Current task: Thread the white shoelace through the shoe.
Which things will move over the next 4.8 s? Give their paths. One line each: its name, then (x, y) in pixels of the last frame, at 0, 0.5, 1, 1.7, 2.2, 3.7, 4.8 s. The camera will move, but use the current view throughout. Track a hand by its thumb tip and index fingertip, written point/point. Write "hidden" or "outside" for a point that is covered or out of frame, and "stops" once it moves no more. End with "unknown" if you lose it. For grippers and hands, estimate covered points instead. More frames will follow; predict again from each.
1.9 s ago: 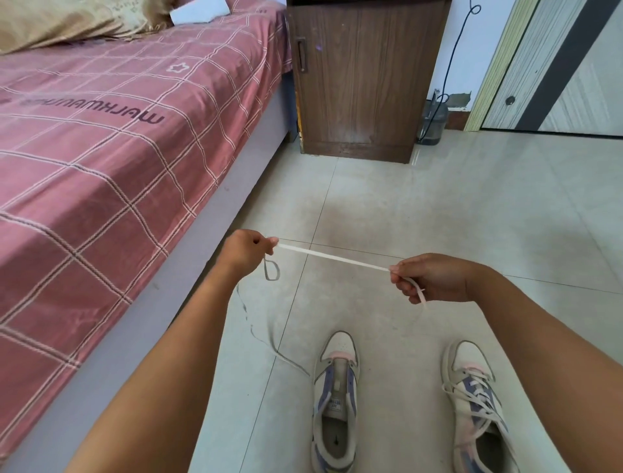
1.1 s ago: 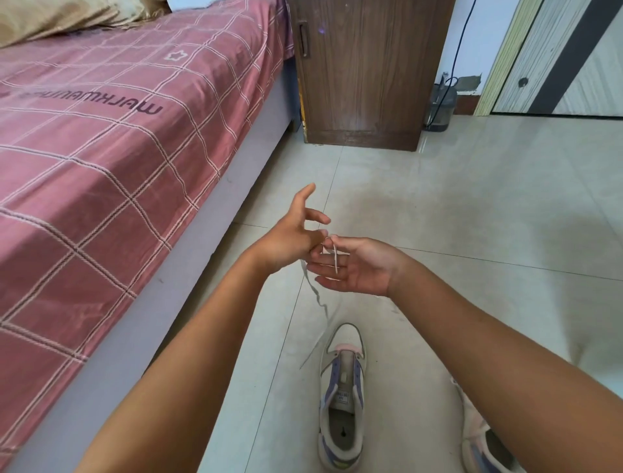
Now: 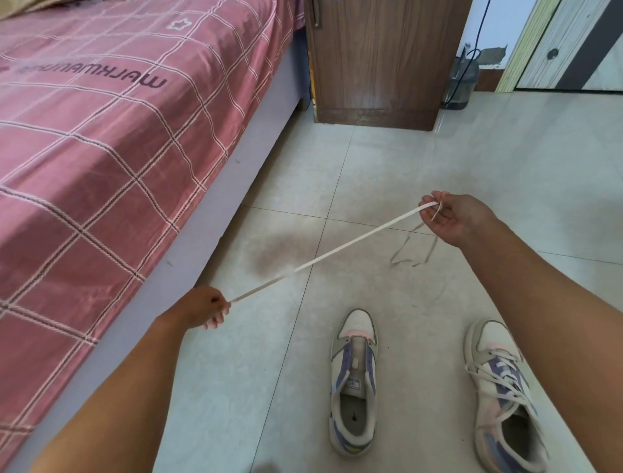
white shoelace: (360, 237) (337, 269) (347, 278) (348, 279) (342, 280) stops
left hand: (221, 303)/(224, 315) (280, 315)/(283, 318) (338, 333)/(337, 334) (343, 332)/(343, 327) (337, 331)/(338, 324) (356, 349)/(351, 341) (342, 343)/(335, 335)
right hand: (437, 195)/(430, 195) (384, 257)/(379, 264) (378, 338)/(382, 338) (375, 337)/(375, 332) (371, 345)/(373, 339) (358, 346)/(361, 336) (352, 348)/(348, 345)

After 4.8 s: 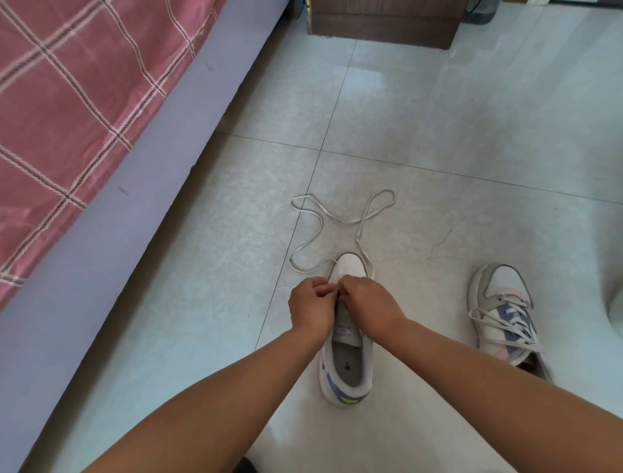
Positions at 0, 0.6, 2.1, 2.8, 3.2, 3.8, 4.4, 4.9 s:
white shoelace: (343, 221) (343, 221) (343, 220) (343, 222) (343, 221) (335, 284) (336, 295) (335, 285)
white and purple sneaker: (347, 329) (346, 329) (334, 316) stops
left hand: (337, 287)/(328, 279) (336, 289)/(329, 276) (335, 287)/(333, 290) (328, 277)/(336, 290) (356, 304)/(326, 279) (333, 292)/(317, 294) (344, 343)/(353, 377) (306, 224)/(305, 222)
right hand: (347, 293)/(343, 290) (351, 288)/(343, 287) (342, 282)/(337, 285) (325, 276)/(323, 272) (328, 272)/(321, 274) (322, 387)/(315, 386) (350, 288)/(329, 314) (334, 300)/(324, 312)

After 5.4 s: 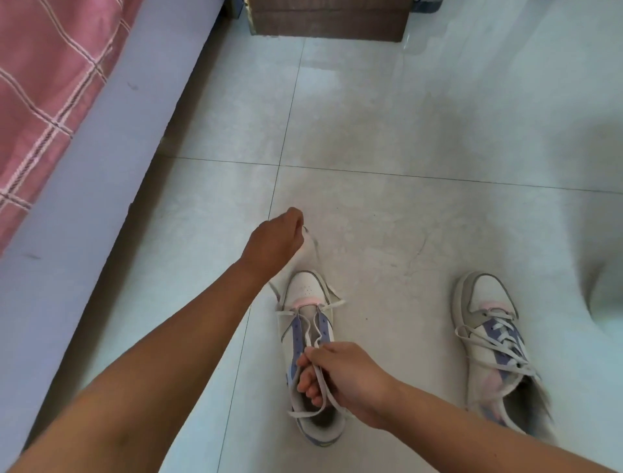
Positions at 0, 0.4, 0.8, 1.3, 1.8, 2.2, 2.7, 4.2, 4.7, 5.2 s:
white shoelace: (313, 322) (310, 330) (305, 332) (303, 405) (302, 352) (294, 355) (304, 362) (283, 377) (273, 419) (282, 430)
white and purple sneaker: (312, 357) (311, 359) (310, 363) (308, 367) (308, 364) (304, 366) (302, 372) (273, 423) (272, 409) (271, 399)
left hand: (295, 227)/(297, 226) (308, 368)/(284, 330) (315, 384)/(303, 345) (352, 374)/(305, 318) (280, 275)/(275, 276) (290, 286)/(295, 278) (299, 284)/(291, 297) (263, 258)/(270, 251) unknown
right hand: (310, 348)/(298, 368) (309, 350)/(302, 372) (303, 352)/(297, 383) outside (321, 406)/(325, 448) (318, 403)/(320, 444) (316, 421)/outside (283, 467)/outside outside outside

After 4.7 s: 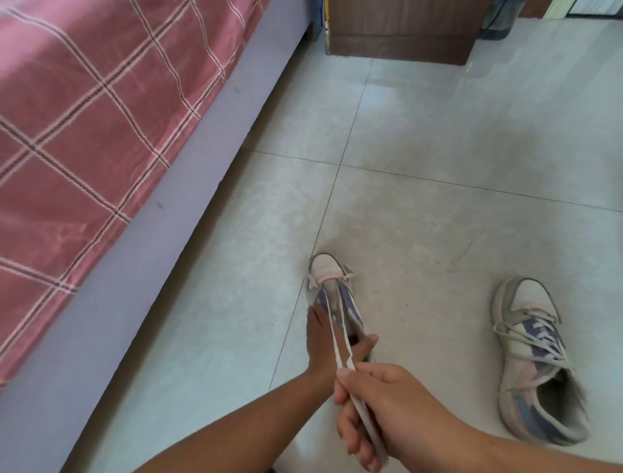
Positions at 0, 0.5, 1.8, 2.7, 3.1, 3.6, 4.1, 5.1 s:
white shoelace: (339, 332) (341, 347) (351, 328) (342, 313) (343, 310) (351, 282) (346, 310) hidden
right hand: (333, 375)/(336, 413) (367, 392)/(383, 457) (375, 333)/(375, 359) (344, 321)/(347, 316) (341, 318)/(347, 316) (343, 318)/(346, 317) (361, 333)/(367, 363) unknown

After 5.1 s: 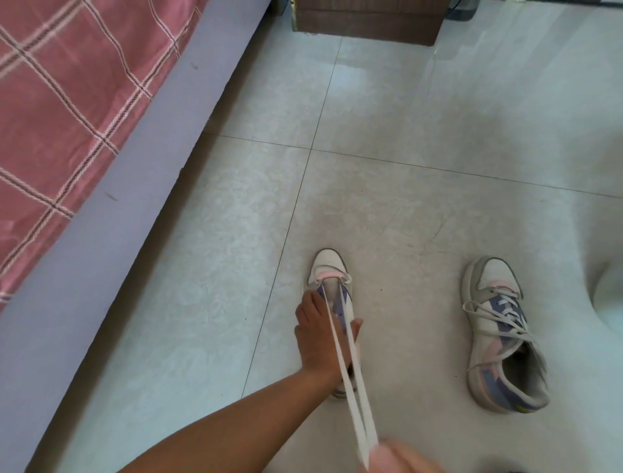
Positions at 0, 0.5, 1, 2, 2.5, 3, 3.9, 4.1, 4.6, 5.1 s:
white shoelace: hidden hidden hidden (341, 372) (337, 286) (329, 281) (331, 284) stops

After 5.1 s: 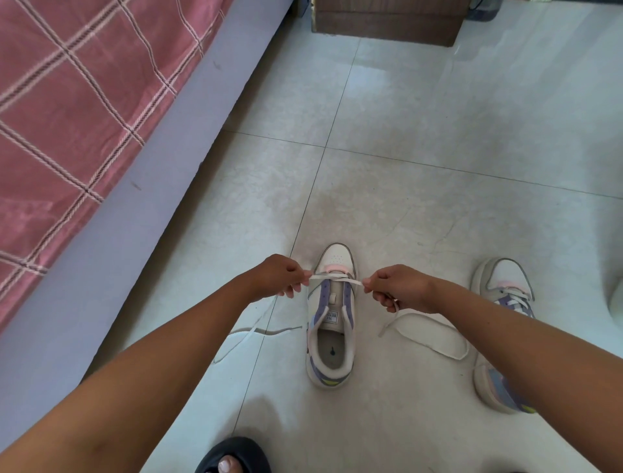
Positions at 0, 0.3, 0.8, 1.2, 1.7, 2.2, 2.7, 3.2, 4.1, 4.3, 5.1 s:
white shoelace: (337, 280) (340, 283) (339, 283) (342, 285) (297, 295) (297, 267) (261, 271) (291, 234) (306, 284) (329, 281) (311, 280)
left hand: (308, 272)/(305, 286) (307, 281)/(301, 291) (331, 269)/(314, 282) (333, 288)/(320, 280) (322, 281)/(320, 295) (222, 280)/(225, 287) (253, 268)/(252, 283) (204, 278)/(212, 287) (240, 356)/(242, 359) (289, 301)/(294, 303) (309, 279)/(309, 285)
right hand: (363, 283)/(366, 296) (376, 291)/(378, 303) (365, 296)/(368, 306) (351, 284)/(357, 293) (327, 287)/(327, 281) (341, 256)/(336, 261) (274, 273)/(267, 261) (311, 223)/(302, 220) (253, 260)/(249, 234) (329, 255)/(327, 256) (328, 284)/(326, 285)

